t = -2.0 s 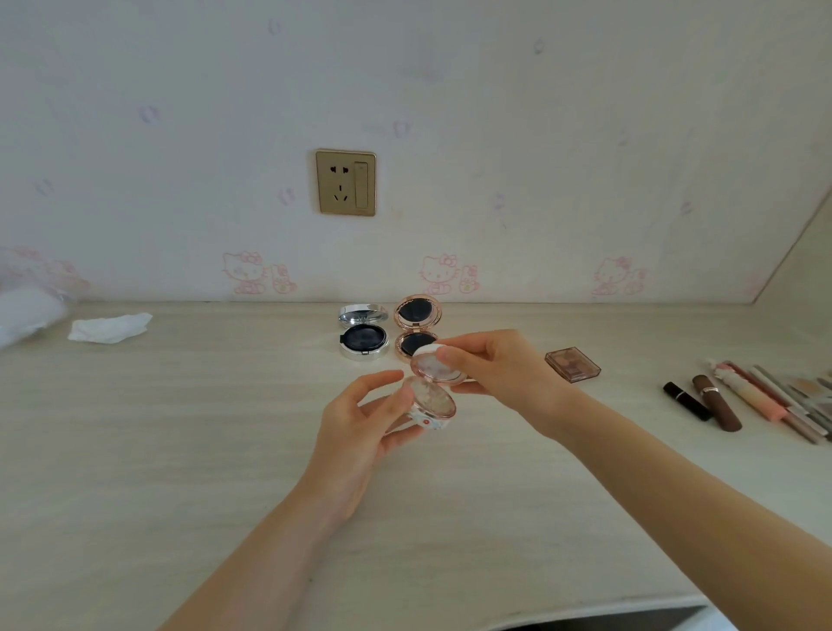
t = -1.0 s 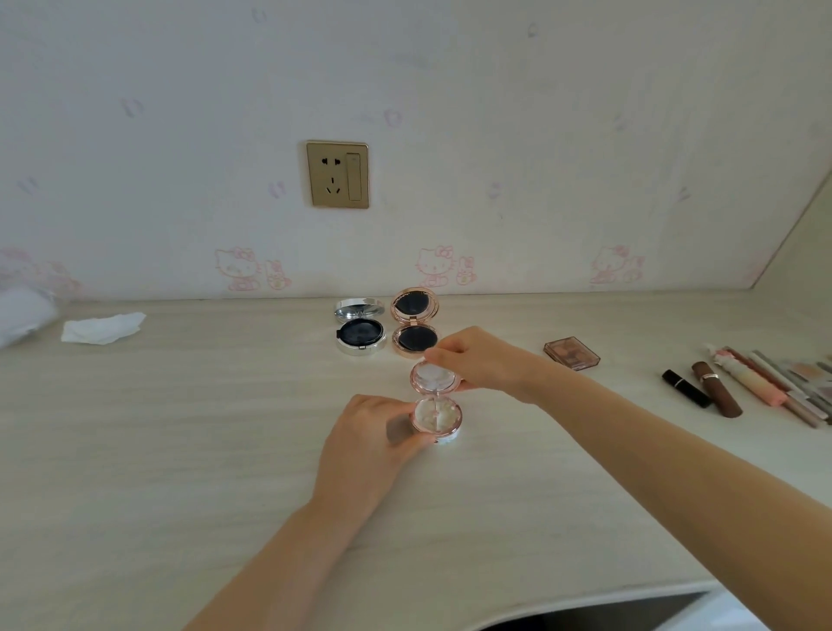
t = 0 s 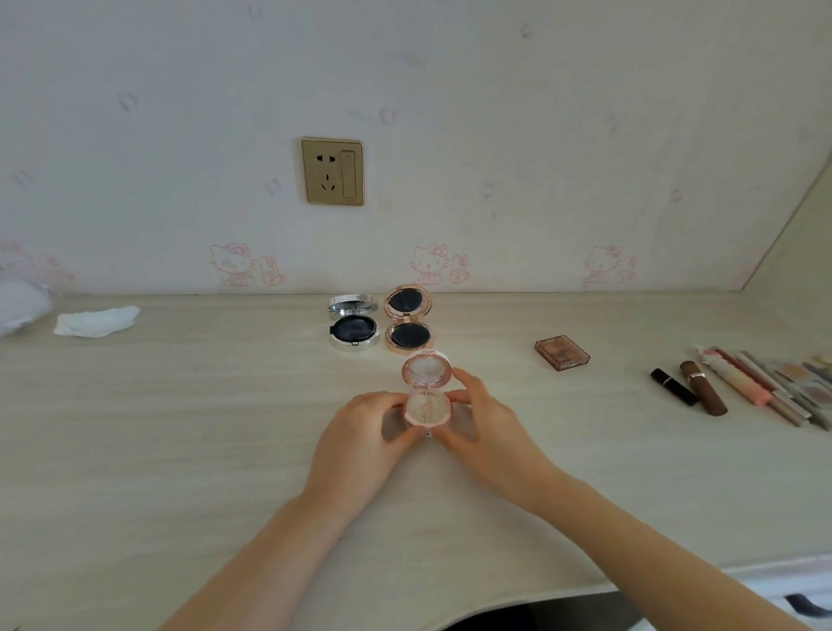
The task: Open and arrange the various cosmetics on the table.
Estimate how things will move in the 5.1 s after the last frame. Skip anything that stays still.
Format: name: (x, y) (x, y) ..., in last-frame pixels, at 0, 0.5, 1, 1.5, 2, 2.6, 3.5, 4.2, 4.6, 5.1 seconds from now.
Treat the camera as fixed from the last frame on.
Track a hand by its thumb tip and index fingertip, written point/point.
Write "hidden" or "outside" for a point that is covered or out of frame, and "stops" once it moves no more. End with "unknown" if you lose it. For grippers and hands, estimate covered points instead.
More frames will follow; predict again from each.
small round pink compact: (426, 392) (465, 362) (468, 327) (459, 318) stops
left hand: (431, 422)/(421, 401) (462, 386)/(453, 375) (456, 369)/(444, 363) (450, 355)/(435, 352) (448, 353)/(438, 351) (452, 356)/(440, 348) (410, 378)/(425, 362) (477, 356)/(485, 343) (552, 364)/(545, 340) (564, 363)/(545, 345)
right hand: (429, 421)/(446, 364) (462, 390)/(468, 358) (467, 352)/(466, 341) (460, 339)/(458, 327) (467, 316)/(477, 285) (467, 306)/(451, 283) (428, 299)/(412, 280) (536, 321)/(529, 300) (596, 359)/(587, 329) (582, 367)/(580, 368)

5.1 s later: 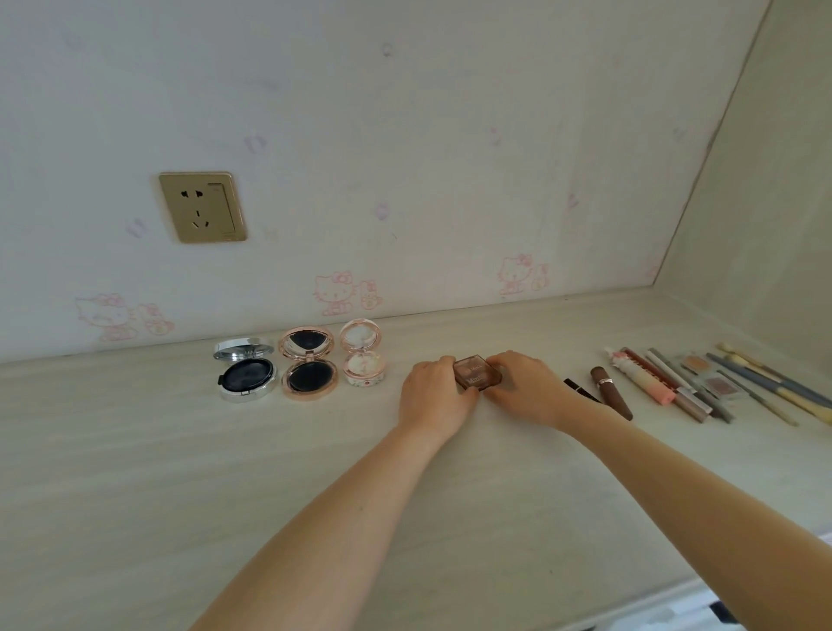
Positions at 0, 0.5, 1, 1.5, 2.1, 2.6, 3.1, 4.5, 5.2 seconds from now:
brown four-pan eyeshadow palette: (476, 372) (448, 369) (347, 394) (235, 438) (222, 445) (218, 446) (235, 443) (236, 471) (238, 469)
left hand: (472, 386)/(455, 368) (449, 369)/(421, 341) (340, 401)/(339, 374) (220, 428)/(266, 423) (210, 435)/(253, 430) (206, 437)/(254, 431) (217, 439)/(246, 431) (227, 492)/(227, 457) (227, 490)/(229, 457)
right hand: (492, 388)/(491, 388) (460, 380)/(456, 342) (375, 400)/(372, 381) (262, 448)/(261, 416) (231, 471)/(234, 426) (248, 409)/(237, 414) (264, 384)/(239, 381) (260, 410)/(238, 408) (261, 410)/(245, 408)

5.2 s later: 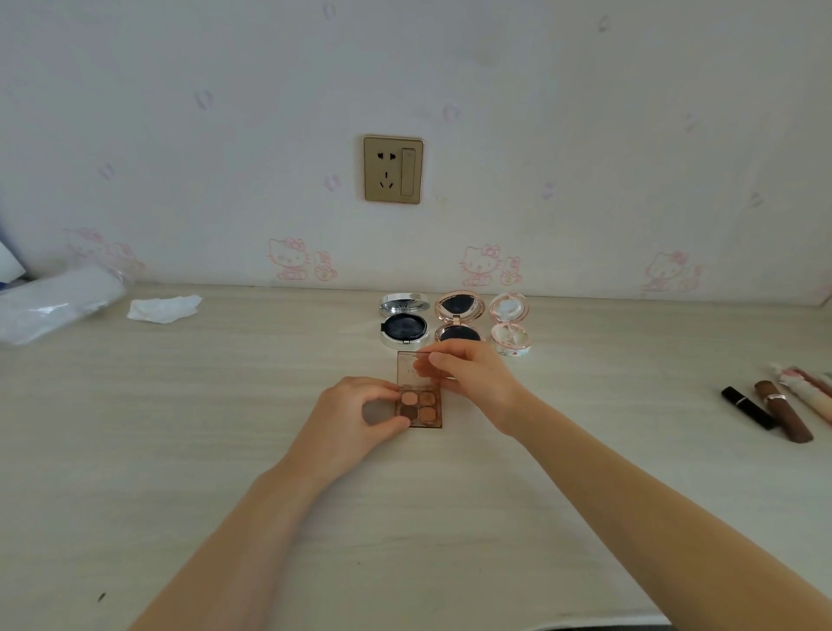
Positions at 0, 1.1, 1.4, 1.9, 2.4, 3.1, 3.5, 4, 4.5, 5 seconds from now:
brown four-pan eyeshadow palette: (419, 405) (409, 379) (404, 370) stops
left hand: (407, 420)/(408, 393) (392, 391)/(402, 370) (388, 381)/(395, 361) (389, 383)/(389, 356) (453, 385)/(450, 355) (750, 443)/(746, 399) outside outside outside outside
right hand: (435, 359)/(419, 354) (426, 390)/(425, 358) (420, 379)/(420, 356) (420, 381)/(420, 354) (496, 396)/(489, 359) (797, 488)/(797, 440) outside outside outside outside

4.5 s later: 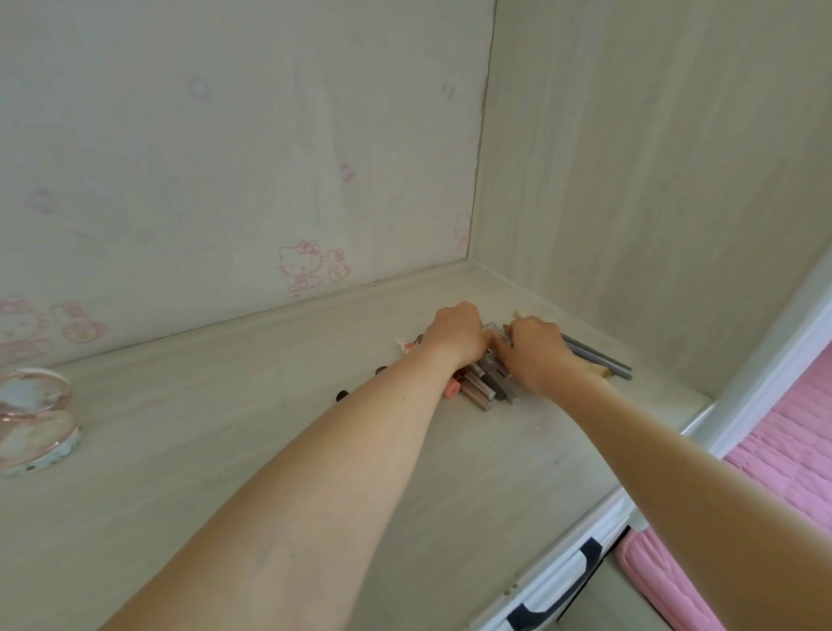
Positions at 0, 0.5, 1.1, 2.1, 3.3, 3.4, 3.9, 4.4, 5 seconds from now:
orange eyeshadow in clear square case: (494, 334) (500, 306) (377, 316) outside outside outside outside outside outside
left hand: (488, 333)/(477, 337) (504, 304)/(500, 297) (370, 300)/(383, 305) outside outside outside outside outside outside
right hand: (496, 331)/(513, 345) (494, 327)/(510, 312) (366, 334)/(387, 312) outside outside outside outside outside outside

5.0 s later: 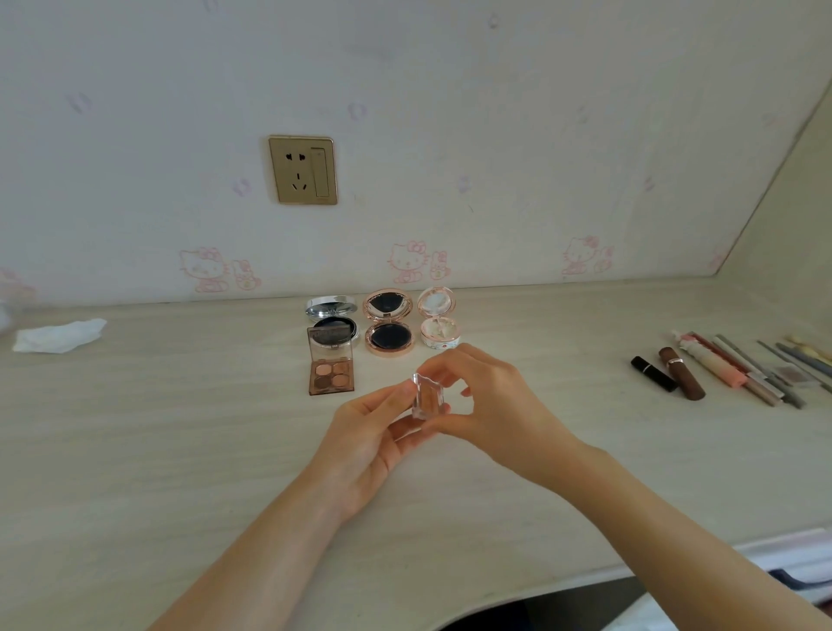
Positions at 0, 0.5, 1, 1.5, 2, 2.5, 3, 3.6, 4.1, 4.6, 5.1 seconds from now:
orange eyeshadow in clear square case: (428, 397) (433, 400) (432, 384) (421, 376) (422, 385) (408, 405) (411, 405) (401, 382) (397, 375) stops
left hand: (415, 385)/(438, 390) (419, 387)/(437, 380) (420, 393)/(432, 377) (403, 380)/(425, 384) (410, 388)/(411, 376) (394, 420)/(397, 416) (399, 421)/(398, 417) (386, 402)/(387, 403) (372, 406)/(377, 397) (390, 388)/(387, 394) (501, 415)/(501, 401)
right hand: (420, 419)/(417, 378) (420, 423)/(427, 377) (430, 394)/(429, 349) (428, 397)/(419, 351) (433, 348)/(417, 350) (410, 370)/(404, 380) (422, 372)/(408, 374) (407, 342)/(397, 346) (405, 339)/(395, 337) (443, 341)/(431, 343) (558, 388)/(546, 369)

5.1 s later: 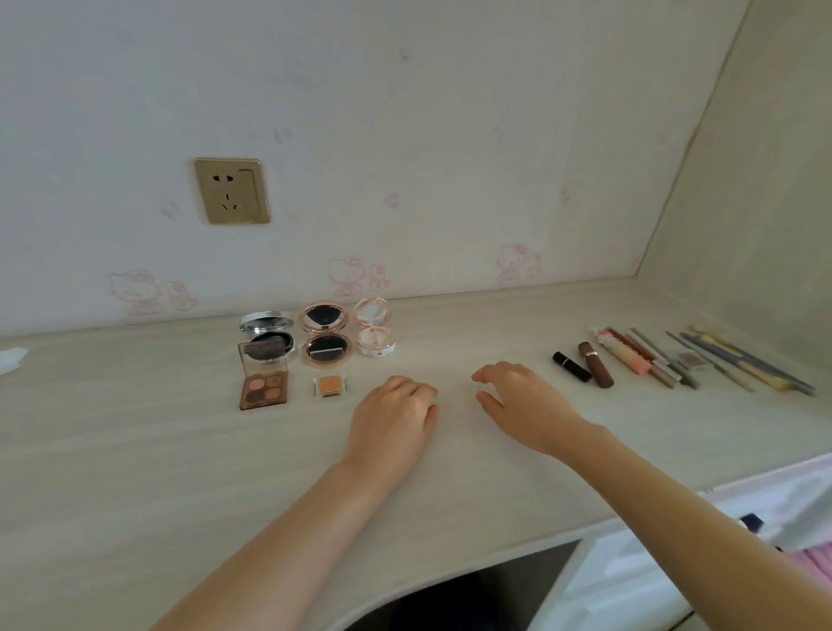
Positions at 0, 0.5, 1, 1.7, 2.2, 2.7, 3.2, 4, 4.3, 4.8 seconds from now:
mauve eyeshadow in clear square case: (692, 359) (692, 359) (692, 359) (695, 359) (699, 342) (617, 351) (489, 366) (382, 390) (375, 386) (377, 396)
left hand: (429, 415)/(430, 402) (589, 393)/(589, 385) (686, 354)/(670, 349) (690, 354)/(670, 348) (694, 339)/(690, 326) (609, 339)/(621, 349) (480, 354)/(499, 363) (380, 403)/(384, 375) (375, 400)/(376, 373) (366, 394)/(378, 377)
right hand: (481, 386)/(472, 369) (640, 396)/(628, 375) (717, 372)/(707, 347) (702, 369)/(694, 344) (704, 363)/(709, 330) (622, 371)/(624, 339) (501, 385)/(490, 350) (370, 415)/(377, 370) (368, 413)/(373, 366) (371, 418)/(367, 372)

